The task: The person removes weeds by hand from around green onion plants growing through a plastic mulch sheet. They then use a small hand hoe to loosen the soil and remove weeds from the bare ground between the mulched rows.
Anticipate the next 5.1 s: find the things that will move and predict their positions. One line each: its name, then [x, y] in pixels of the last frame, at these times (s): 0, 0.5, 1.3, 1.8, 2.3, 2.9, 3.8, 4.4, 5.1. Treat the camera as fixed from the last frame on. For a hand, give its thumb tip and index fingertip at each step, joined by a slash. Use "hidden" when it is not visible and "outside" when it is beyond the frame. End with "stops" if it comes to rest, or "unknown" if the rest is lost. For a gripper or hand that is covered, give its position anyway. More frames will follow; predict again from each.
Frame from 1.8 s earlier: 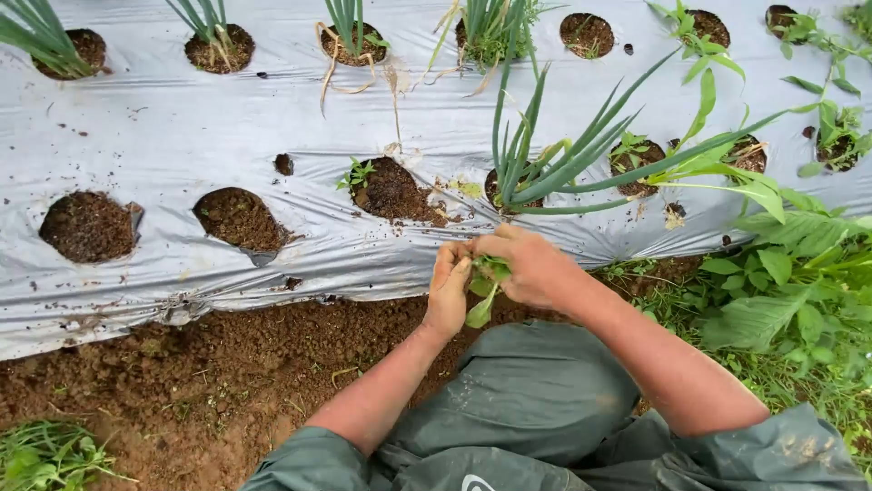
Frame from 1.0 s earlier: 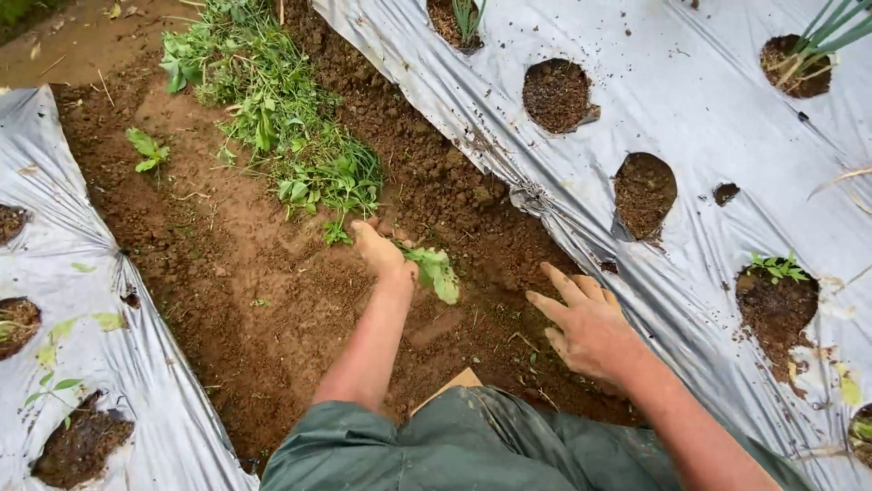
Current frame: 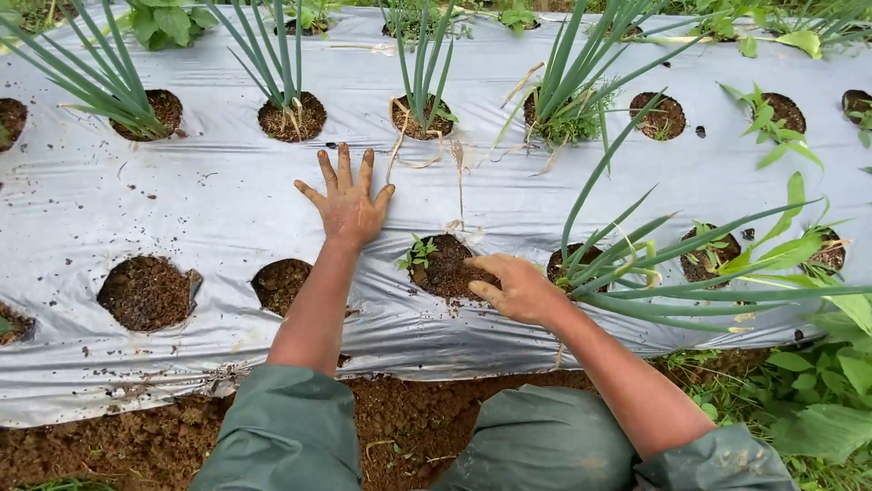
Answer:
small green weed sprig: [444, 116] [443, 111] [472, 90] [469, 97] [466, 103] [454, 135] stops
dry onion leaf strands: [396, 145] [396, 145] [396, 145] [396, 145] [396, 145] [394, 181] [365, 189] [300, 176] [299, 121]
left hand: [390, 187]/[369, 152] [389, 185]/[376, 155] [388, 184]/[376, 151] [388, 185]/[375, 153] [389, 184]/[376, 152] [417, 124]/[411, 99] [347, 147]/[335, 156] [263, 113]/[263, 125] [297, 123]/[292, 134]
right hand: [471, 281]/[470, 262] [432, 134]/[435, 130] [473, 91]/[471, 91] [457, 91]/[439, 92] [458, 104]/[457, 99] [449, 131]/[450, 129] stops

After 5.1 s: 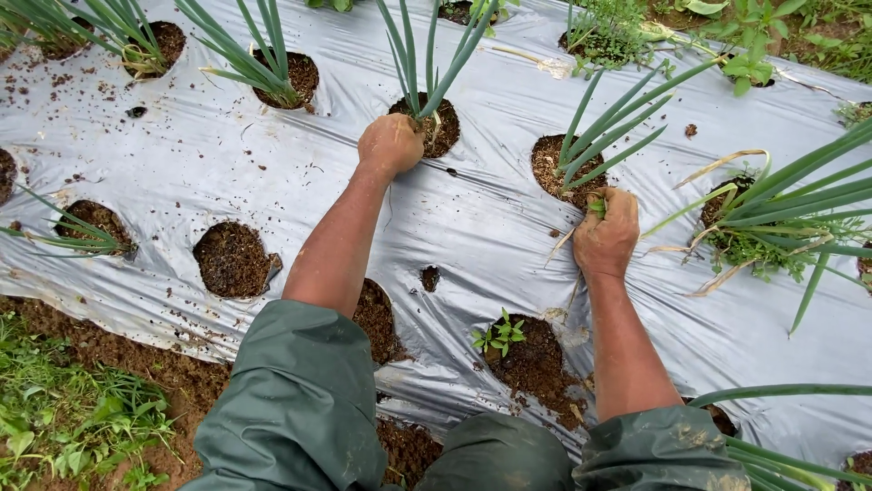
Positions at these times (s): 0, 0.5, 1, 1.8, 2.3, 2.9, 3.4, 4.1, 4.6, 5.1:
small green weed sprig: [595, 206] [594, 208] [595, 205] [290, 379] outside hidden hidden hidden hidden hidden
dry onion leaf strands: [425, 134] [433, 119] [408, 140] [262, 458] outside outside hidden hidden hidden hidden
feathery weed clump: [763, 248] [763, 248] [763, 248] [763, 248] [763, 248] [763, 248] [763, 248] [752, 237] [755, 233] [771, 239]
left hand: [422, 134]/[413, 142] [438, 121]/[430, 118] [413, 130]/[414, 132] [280, 425]/[292, 427] outside outside/[149, 472] [582, 296]/[576, 248] [592, 276]/[599, 228] [597, 277]/[603, 226] [600, 279]/[604, 227]
right hand: [594, 199]/[595, 198] [593, 200]/[594, 199] [593, 200]/[595, 198] [279, 467]/[281, 457] outside outside outside [767, 248]/[764, 240] [764, 247]/[767, 239] [783, 259]/[783, 245]

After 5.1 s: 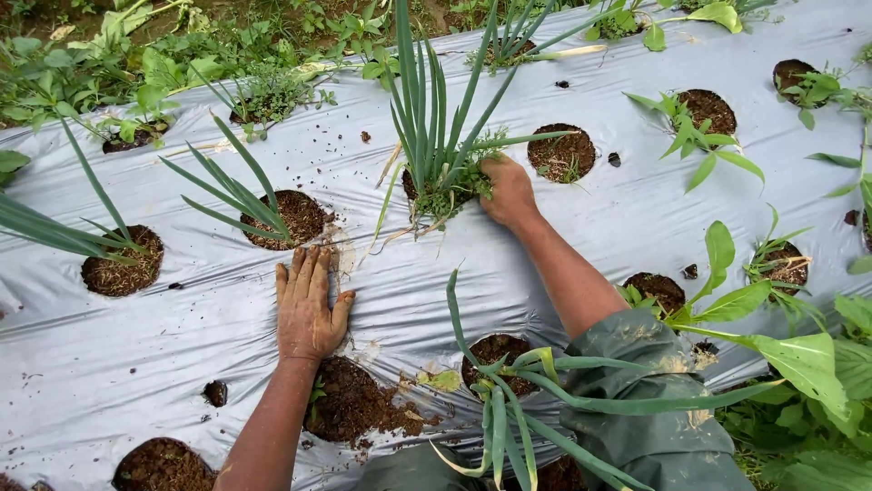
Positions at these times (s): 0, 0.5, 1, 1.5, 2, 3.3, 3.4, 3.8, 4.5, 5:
feathery weed clump: [461, 180] [456, 180] [471, 177] [487, 155] [472, 186] [433, 198] [424, 193] [453, 185] [456, 206] [479, 199]
right hand: [484, 187]/[477, 177] [484, 179]/[476, 175] [492, 179]/[479, 168] [499, 172]/[495, 148] [495, 182]/[489, 181] [423, 215]/[453, 213] [414, 209]/[442, 217] [470, 199]/[472, 195] [460, 206]/[474, 211] [480, 192]/[490, 187]

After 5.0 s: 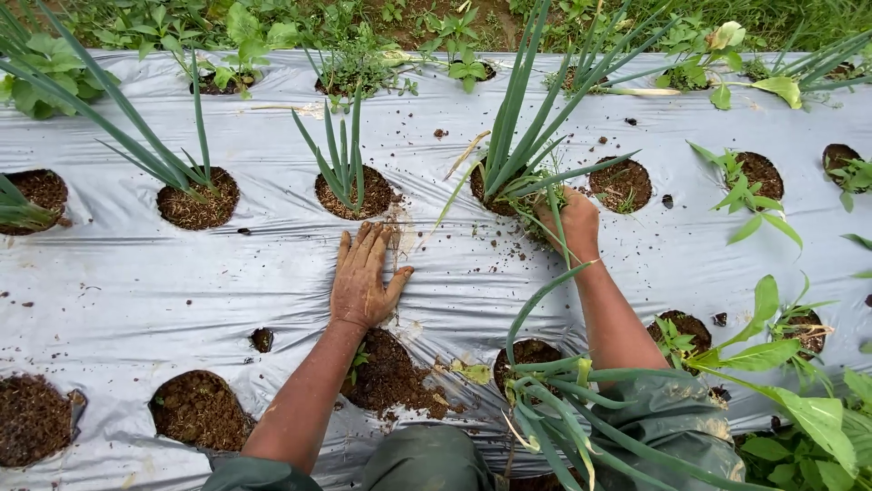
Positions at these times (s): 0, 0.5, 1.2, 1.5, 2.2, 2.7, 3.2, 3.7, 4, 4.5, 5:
feathery weed clump: [540, 211] [564, 213] [561, 210] [561, 211] [564, 210] [567, 212] [557, 210] [561, 210] [571, 207] [669, 194] [618, 201]
yellowed onion leaf: [454, 195] [454, 195] [454, 195] [454, 195] [469, 194] [469, 199] [461, 213] [452, 218] [450, 204] [456, 231] [456, 233]
left hand: [413, 269]/[389, 230] [486, 158]/[521, 146] [487, 149]/[486, 150] [480, 170]/[489, 154] [495, 154]/[500, 151] [496, 170]/[487, 164] [485, 190]/[477, 183] [470, 180]/[466, 177] [454, 204]/[426, 192] [455, 227]/[428, 220] [455, 227]/[427, 221]
right hand: [541, 206]/[550, 203] [546, 202]/[556, 225] [547, 207]/[555, 212] [549, 203]/[555, 222] [552, 205]/[558, 227] [548, 205]/[556, 232] [545, 205]/[550, 226] [549, 203]/[556, 231] [572, 201]/[572, 222] [664, 187]/[666, 209] [636, 210]/[629, 217]

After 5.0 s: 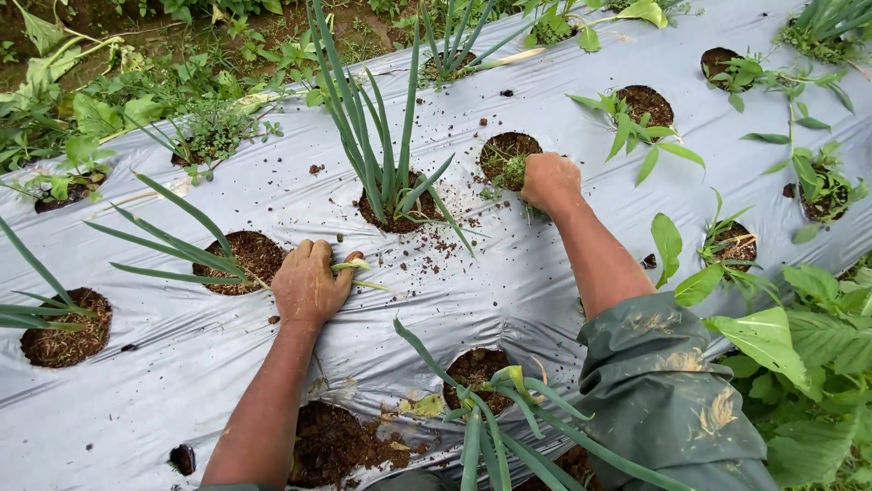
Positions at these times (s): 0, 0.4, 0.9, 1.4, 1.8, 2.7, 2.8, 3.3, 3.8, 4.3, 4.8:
feathery weed clump: [518, 175] [529, 171] [536, 164] [525, 182] [543, 141] [545, 141] [559, 124] [537, 173] [610, 259] outside outside
yellowed onion leaf: [353, 269] [352, 268] [356, 266] [353, 266] [354, 266] [355, 266] [355, 267] [351, 266] [253, 456] outside outside
left hand: [357, 260]/[326, 264] [356, 257]/[325, 262] [357, 258]/[326, 264] [357, 258]/[326, 262] [357, 257]/[326, 263] [358, 257]/[326, 263] [358, 257]/[327, 263] [351, 257]/[325, 261] [181, 460]/[203, 479] outside outside
right hand: [538, 178]/[534, 187] [547, 170]/[543, 173] [551, 168]/[546, 162] [538, 179]/[538, 178] [570, 152]/[561, 139] [540, 133]/[543, 128] [548, 118]/[570, 114] [545, 182]/[539, 169] [556, 268]/[650, 219] outside outside

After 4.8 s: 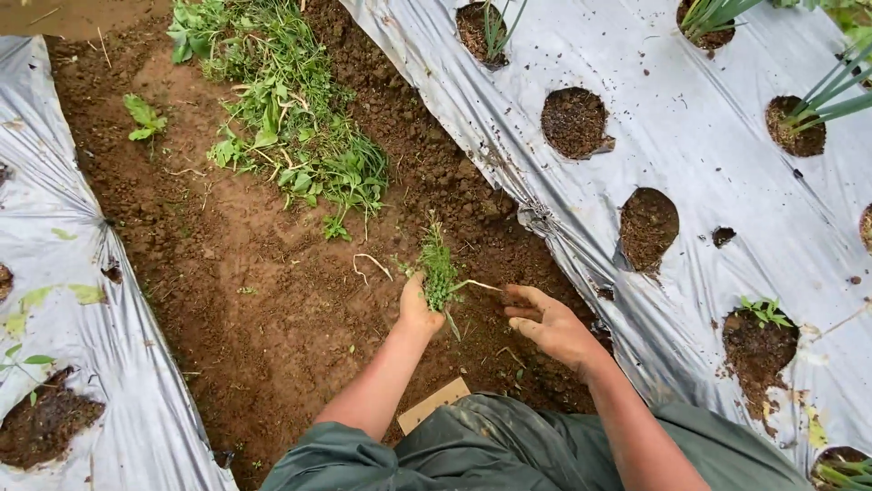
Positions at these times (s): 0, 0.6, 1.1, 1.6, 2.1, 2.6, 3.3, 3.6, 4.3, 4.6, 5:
left hand: [420, 271]/[419, 282] [475, 261]/[473, 260] [719, 368]/[734, 357] outside outside outside outside outside outside stops
right hand: [518, 320]/[506, 287] [575, 326]/[567, 323] outside outside outside outside outside outside outside outside outside

